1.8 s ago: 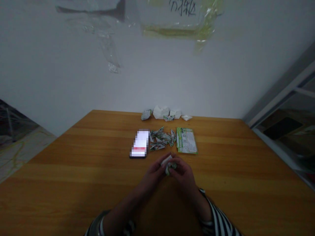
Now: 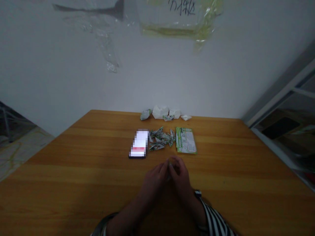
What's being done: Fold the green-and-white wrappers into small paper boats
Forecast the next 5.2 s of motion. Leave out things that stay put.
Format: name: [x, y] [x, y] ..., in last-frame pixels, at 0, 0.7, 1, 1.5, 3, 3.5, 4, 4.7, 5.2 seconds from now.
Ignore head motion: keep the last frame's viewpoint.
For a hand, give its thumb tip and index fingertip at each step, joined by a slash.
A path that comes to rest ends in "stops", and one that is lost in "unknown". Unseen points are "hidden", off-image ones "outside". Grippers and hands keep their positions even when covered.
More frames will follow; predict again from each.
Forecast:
green-and-white wrapper folded into a small boat: [169, 167] [175, 170] [173, 169] [169, 171] [171, 169] stops
left hand: [167, 174]/[171, 162] [172, 174]/[177, 163] [171, 167]/[171, 162] [167, 166]/[164, 170] [167, 171]/[170, 162] [167, 172]/[170, 164] [167, 169]/[167, 169] [167, 163]/[168, 169] [170, 168]/[171, 167]
right hand: [170, 165]/[171, 157] [174, 165]/[174, 157] [169, 171]/[169, 158] [168, 171]/[165, 175] [176, 172]/[172, 160] [172, 176]/[170, 163] [175, 169]/[175, 167] [175, 162]/[177, 166] [176, 162]/[177, 161]

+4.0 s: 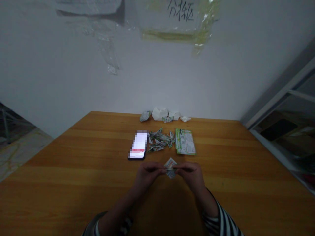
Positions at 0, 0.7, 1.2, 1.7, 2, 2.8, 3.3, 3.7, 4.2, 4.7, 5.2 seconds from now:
green-and-white wrapper folded into a small boat: [170, 168] [169, 169] [170, 169] [166, 176] [166, 176] [169, 171] [170, 169] [168, 168] [168, 165] [168, 170] [166, 175]
left hand: [166, 171]/[166, 171] [166, 164]/[167, 171] [169, 170]/[170, 169] [170, 169]/[171, 174] [169, 167]/[171, 173] [167, 166]/[168, 174] [163, 168]/[168, 163] [158, 166]/[162, 170] [166, 165]/[166, 169] [164, 165]/[165, 167] [167, 169]/[165, 181]
right hand: [173, 170]/[174, 169] [174, 164]/[176, 167] [175, 163]/[176, 162] [170, 169]/[170, 163] [171, 168]/[170, 164] [169, 169]/[169, 159] [173, 166]/[170, 161] [173, 169]/[165, 161] [171, 166]/[167, 169] [170, 170]/[167, 166] [170, 176]/[163, 179]

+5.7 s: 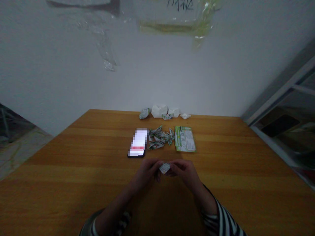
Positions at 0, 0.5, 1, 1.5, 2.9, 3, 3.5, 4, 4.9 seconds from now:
left hand: [163, 161]/[162, 173] [165, 167]/[167, 173] [164, 167]/[164, 175] [164, 167]/[165, 175] [162, 167]/[166, 161] [164, 169]/[168, 163] [164, 173]/[167, 175] [162, 159]/[161, 165] [169, 167]/[168, 168]
right hand: [171, 165]/[167, 166] [169, 169]/[168, 169] [168, 169]/[168, 169] [170, 164]/[169, 166] [166, 171]/[165, 164] [163, 173]/[165, 169] [169, 174]/[164, 173] [175, 158]/[172, 161] [174, 162]/[174, 166]

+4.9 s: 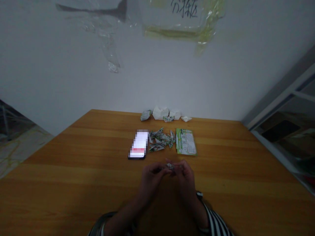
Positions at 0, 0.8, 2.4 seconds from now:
green-and-white wrapper folded into a small boat: [170, 167] [170, 166] [162, 151]
left hand: [169, 170]/[169, 170] [167, 167]/[169, 168] [160, 154]/[152, 149]
right hand: [175, 165]/[175, 169] [171, 168]/[172, 172] [173, 160]/[178, 148]

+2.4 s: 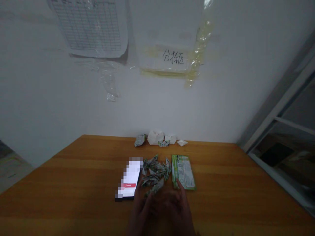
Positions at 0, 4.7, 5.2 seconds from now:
left hand: [154, 193]/[145, 183] [153, 200]/[156, 197] [163, 213]/[161, 200]
right hand: [170, 200]/[175, 182] [169, 206]/[166, 205] [167, 207]/[166, 202]

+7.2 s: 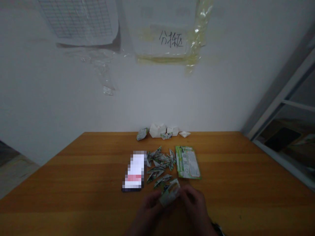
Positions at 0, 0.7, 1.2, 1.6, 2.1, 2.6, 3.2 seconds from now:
left hand: [169, 200]/[171, 193] [166, 198]/[168, 192] [168, 196]/[170, 196] [166, 194]/[168, 192] [163, 192]/[165, 189] [160, 193]/[163, 185] [162, 195]/[167, 186]
right hand: [179, 190]/[178, 199] [181, 190]/[181, 199] [179, 194]/[181, 201] [177, 194]/[177, 199] [176, 193]/[177, 198] [173, 193]/[175, 201] [175, 190]/[174, 191]

